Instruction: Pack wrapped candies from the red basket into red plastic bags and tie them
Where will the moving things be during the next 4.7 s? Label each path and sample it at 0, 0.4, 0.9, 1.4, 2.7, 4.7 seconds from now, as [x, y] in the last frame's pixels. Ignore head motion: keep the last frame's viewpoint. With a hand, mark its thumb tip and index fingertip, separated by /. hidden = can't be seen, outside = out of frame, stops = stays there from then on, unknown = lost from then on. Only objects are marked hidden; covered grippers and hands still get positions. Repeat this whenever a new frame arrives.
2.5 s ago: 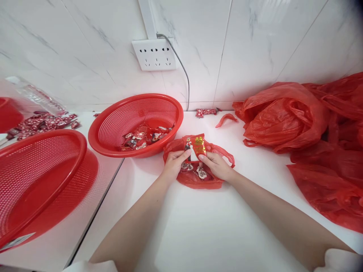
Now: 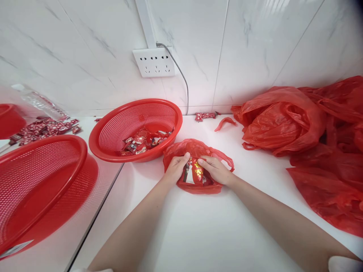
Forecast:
red plastic bag: [199, 171] [199, 171] [202, 173] [201, 173] [256, 202] [211, 183]
red and gold candy packet: [194, 171] [195, 167] [205, 155] [200, 166] hidden hidden
left hand: [192, 156]/[191, 169] [199, 164]/[198, 160] [191, 159]/[188, 159] [182, 168]/[179, 165] [173, 148]/[171, 156] unknown
right hand: [198, 160]/[202, 170] [198, 164]/[195, 166] [204, 155]/[203, 147] [201, 162]/[199, 157] [280, 130]/[282, 78] [250, 173]/[243, 118]

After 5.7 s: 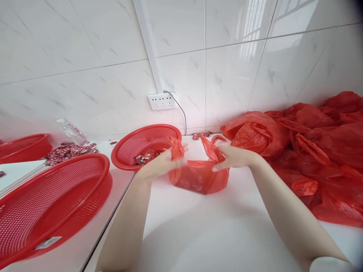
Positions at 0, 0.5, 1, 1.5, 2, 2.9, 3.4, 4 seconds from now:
red plastic bag: [199, 172] [198, 168] [200, 170] [200, 169] [197, 191] [192, 168] [200, 183] [204, 168]
left hand: [187, 160]/[186, 155] [191, 167]/[191, 165] [195, 166]/[194, 157] [183, 143]/[182, 155] [205, 157]/[202, 165] [193, 150]/[199, 147] [192, 152]/[200, 142] [177, 147]/[175, 162]
right hand: [215, 169]/[217, 160] [215, 167]/[217, 168] [212, 163]/[208, 162] [208, 157]/[205, 151] [201, 168]/[199, 165] [207, 164]/[204, 152] [200, 174]/[194, 160] [229, 144]/[228, 151]

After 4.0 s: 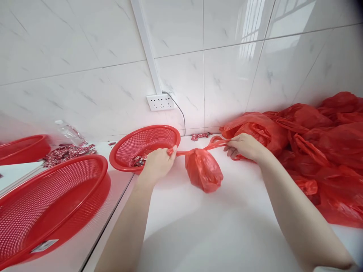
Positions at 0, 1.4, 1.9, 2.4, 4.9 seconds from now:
red plastic bag: [203, 169] outside outside [349, 141] [349, 141]
red plastic bag: [253, 131] [253, 131] [253, 131] hidden [198, 158]
right hand: [227, 144]/[227, 152] outside unknown

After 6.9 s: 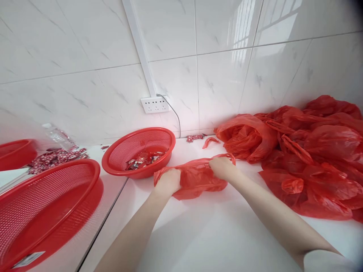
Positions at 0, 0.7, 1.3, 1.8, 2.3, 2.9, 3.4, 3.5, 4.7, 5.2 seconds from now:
red plastic bag: [196, 178] [198, 176] [205, 181] [193, 183] [187, 181] stops
red and white candy packet: hidden hidden hidden hidden hidden [159, 133] [188, 166] [189, 167] [189, 165] [192, 169]
left hand: [178, 182]/[178, 183] [182, 183]/[184, 175] [184, 183]/[188, 180] [179, 188]/[183, 183] [154, 154]/[152, 151] [150, 136]/[149, 137] [187, 166]/[185, 166] [186, 167]/[187, 167] [187, 167]/[188, 164] [187, 171]/[190, 171]
right hand: [216, 169]/[214, 170] [218, 172]/[218, 170] [222, 161]/[218, 167] [202, 186]/[192, 166] [196, 170]/[194, 163] [194, 165]/[191, 166] [187, 168]/[187, 169] [187, 170]/[185, 170] [190, 165]/[188, 165] [192, 171]/[188, 171]

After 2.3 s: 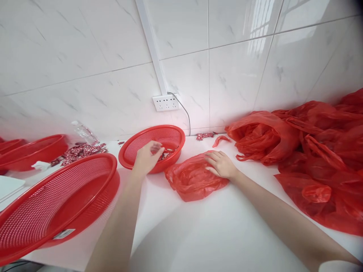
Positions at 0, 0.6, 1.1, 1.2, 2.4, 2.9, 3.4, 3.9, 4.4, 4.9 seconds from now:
red and white candy packet: hidden [170, 130] [198, 163] [199, 164] [199, 162] [201, 167] [199, 165] [199, 170] stops
left hand: [165, 150]/[163, 148] [161, 133]/[160, 134] [196, 164]/[195, 164] [196, 164]/[196, 165] [197, 165]/[197, 161] [196, 168]/[200, 169] [196, 166]/[198, 163] [199, 168]/[200, 168] stops
right hand: [205, 168]/[204, 160] [203, 163]/[201, 164] [197, 166]/[196, 166] [196, 167]/[195, 167] [200, 162]/[198, 163] [202, 169]/[198, 168] [202, 166]/[200, 166] [200, 170]/[202, 171] stops

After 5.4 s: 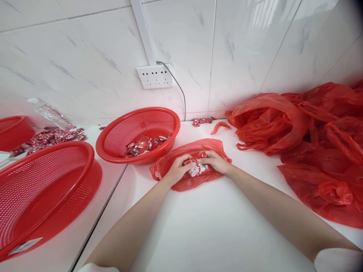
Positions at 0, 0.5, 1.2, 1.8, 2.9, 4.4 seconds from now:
red and white candy packet: [196, 167] [195, 170] [192, 156] [191, 153] [193, 157] [195, 162]
left hand: [197, 163]/[194, 164] [196, 163]/[195, 164] [198, 163]/[196, 159] [197, 162]/[196, 160] [187, 152]/[191, 153] [195, 161]/[196, 163]
right hand: [197, 161]/[198, 162] [197, 159]/[198, 162] [200, 150]/[198, 152] [196, 162]/[195, 161] [198, 154]/[197, 158] [196, 165]/[192, 162]

